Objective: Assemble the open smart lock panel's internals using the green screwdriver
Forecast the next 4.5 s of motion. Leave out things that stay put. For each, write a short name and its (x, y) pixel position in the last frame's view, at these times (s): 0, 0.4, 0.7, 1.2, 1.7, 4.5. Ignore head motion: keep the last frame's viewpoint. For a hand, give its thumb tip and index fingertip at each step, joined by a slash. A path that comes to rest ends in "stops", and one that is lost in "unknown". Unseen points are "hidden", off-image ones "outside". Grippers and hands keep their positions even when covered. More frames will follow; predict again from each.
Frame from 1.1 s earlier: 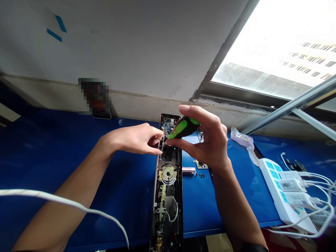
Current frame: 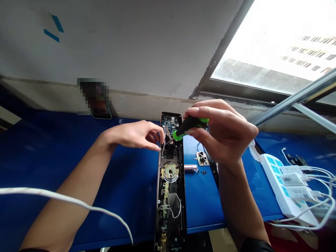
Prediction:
green and black screwdriver: (185, 129) (185, 127) (186, 124) (189, 126) (189, 127) (233, 119)
left hand: (161, 152)/(164, 146) (162, 151)/(163, 146) (162, 152)/(163, 146) (162, 154)/(162, 146) (163, 154)/(162, 146) (168, 150)/(162, 142)
right hand: (189, 135)/(193, 110) (187, 133)/(194, 106) (195, 126)/(195, 100) (195, 131)/(199, 108) (190, 135)/(195, 110) (211, 133)/(250, 97)

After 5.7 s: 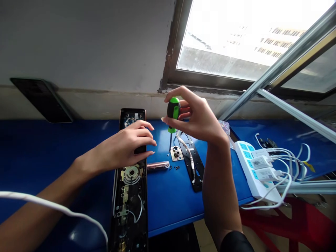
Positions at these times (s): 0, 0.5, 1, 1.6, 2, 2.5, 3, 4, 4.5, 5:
green and black screwdriver: (173, 118) (169, 104) (175, 102) (176, 102) (163, 103) (159, 107) (153, 107) (143, 133) (136, 137) (123, 148)
small black screw: hidden (142, 149) (139, 146) (138, 148) (135, 147) (132, 150) (132, 145) (116, 172) hidden hidden
left hand: (152, 152)/(155, 148) (148, 155)/(151, 154) (145, 153)/(148, 149) (142, 156)/(149, 152) (142, 154)/(147, 151) (140, 156)/(145, 155) (138, 152)/(142, 152) (133, 160)/(138, 143) (133, 162)/(139, 150) (133, 161)/(138, 148)
right hand: (166, 121)/(166, 105) (157, 102)/(176, 81) (164, 98)/(182, 75) (163, 99)/(181, 74) (148, 96)/(174, 74) (144, 112)/(163, 77) (146, 125)/(149, 70) (140, 140)/(140, 99) (136, 143)/(124, 107) (129, 150)/(105, 113)

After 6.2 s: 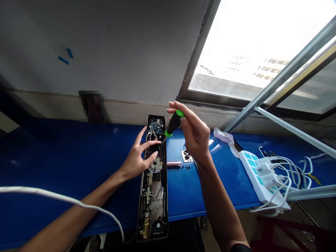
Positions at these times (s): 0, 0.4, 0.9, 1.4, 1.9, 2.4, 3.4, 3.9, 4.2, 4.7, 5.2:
green and black screwdriver: (173, 126) (171, 126) (170, 129) (172, 130) (173, 129) (171, 128) (165, 129) (169, 126) (166, 128) (173, 128) (189, 137)
left hand: (157, 152)/(160, 143) (157, 152)/(160, 144) (158, 152)/(160, 144) (157, 152)/(160, 143) (157, 152)/(160, 144) (157, 150)/(160, 144) (157, 150)/(160, 144) (157, 150)/(161, 143) (157, 150)/(160, 144) (157, 150)/(159, 139) (175, 157)/(174, 156)
right hand: (181, 121)/(175, 105) (179, 124)/(173, 107) (174, 127)/(173, 109) (172, 127)/(174, 112) (175, 126)/(173, 110) (178, 125)/(174, 109) (167, 133)/(163, 114) (167, 129)/(171, 109) (166, 134)/(167, 114) (169, 134)/(181, 111) (185, 139)/(187, 124)

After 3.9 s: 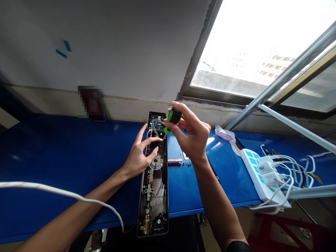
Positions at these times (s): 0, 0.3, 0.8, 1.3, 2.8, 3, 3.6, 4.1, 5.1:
green and black screwdriver: (171, 122) (168, 125) (176, 125) (191, 134) (184, 122) (183, 122) (188, 123) (190, 123) (172, 118)
small black screw: hidden hidden hidden hidden (159, 146) (157, 147) (157, 150) (157, 149) (152, 146)
left hand: (158, 147)/(162, 141) (158, 147)/(161, 141) (158, 147)/(160, 136) (177, 155)/(176, 153) (160, 153)/(162, 150) (158, 152)/(161, 149) (159, 154)/(159, 152) (161, 154)/(157, 151) (158, 154)/(155, 146)
right hand: (169, 125)/(174, 104) (168, 130)/(169, 109) (171, 130)/(183, 107) (187, 136)/(189, 121) (178, 123)/(194, 103) (177, 123)/(194, 103) (182, 124)/(200, 105) (186, 123)/(205, 105) (164, 126)/(176, 101)

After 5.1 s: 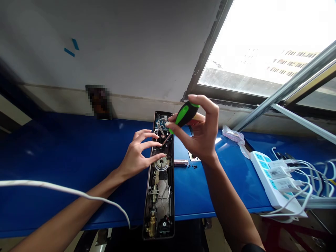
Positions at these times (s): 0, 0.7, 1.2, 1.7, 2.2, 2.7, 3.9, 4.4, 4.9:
green and black screwdriver: (182, 118) (167, 123) (171, 123) (168, 123) stops
small black screw: (160, 148) (157, 146) (154, 145) (154, 145) (153, 144) (154, 145) (153, 146) (154, 146) hidden
left hand: (164, 155)/(161, 147) (160, 150)/(158, 140) (154, 147)/(156, 131) stops
right hand: (172, 127)/(187, 100) (159, 132)/(165, 106) (169, 126)/(170, 103) (177, 119)/(170, 102) (178, 119)/(169, 102) (178, 119)/(168, 101) (177, 122)/(168, 102) (179, 119)/(165, 102) (176, 121)/(167, 103)

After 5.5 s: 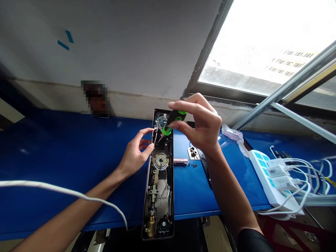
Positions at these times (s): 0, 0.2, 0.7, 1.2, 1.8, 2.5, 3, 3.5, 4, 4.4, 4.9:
green and black screwdriver: (171, 123) (169, 120) (169, 121) (167, 123) (162, 125) (220, 137) (190, 164) (187, 175) stops
small dark lock part: (192, 150) (192, 150) (192, 150) (192, 150) (192, 150) (192, 150) (192, 150) (192, 150) (222, 155) (223, 175) (155, 174)
left hand: (155, 143)/(154, 131) (155, 144)/(155, 131) (156, 145)/(156, 132) (158, 148)/(156, 131) (157, 148)/(157, 133) (166, 150)/(171, 143) (182, 156)/(184, 154) (186, 161)/(185, 161) (191, 160)/(190, 161) (159, 148)/(168, 145) (153, 153)/(162, 150)
right hand: (173, 122)/(170, 103) (181, 116)/(169, 96) (176, 118)/(168, 98) (171, 125)/(162, 101) (163, 132)/(158, 108) (212, 137)/(234, 129) (188, 165)/(190, 165) (190, 161)/(193, 161) (197, 151)/(196, 150) (182, 159)/(186, 156) (162, 163)/(162, 159)

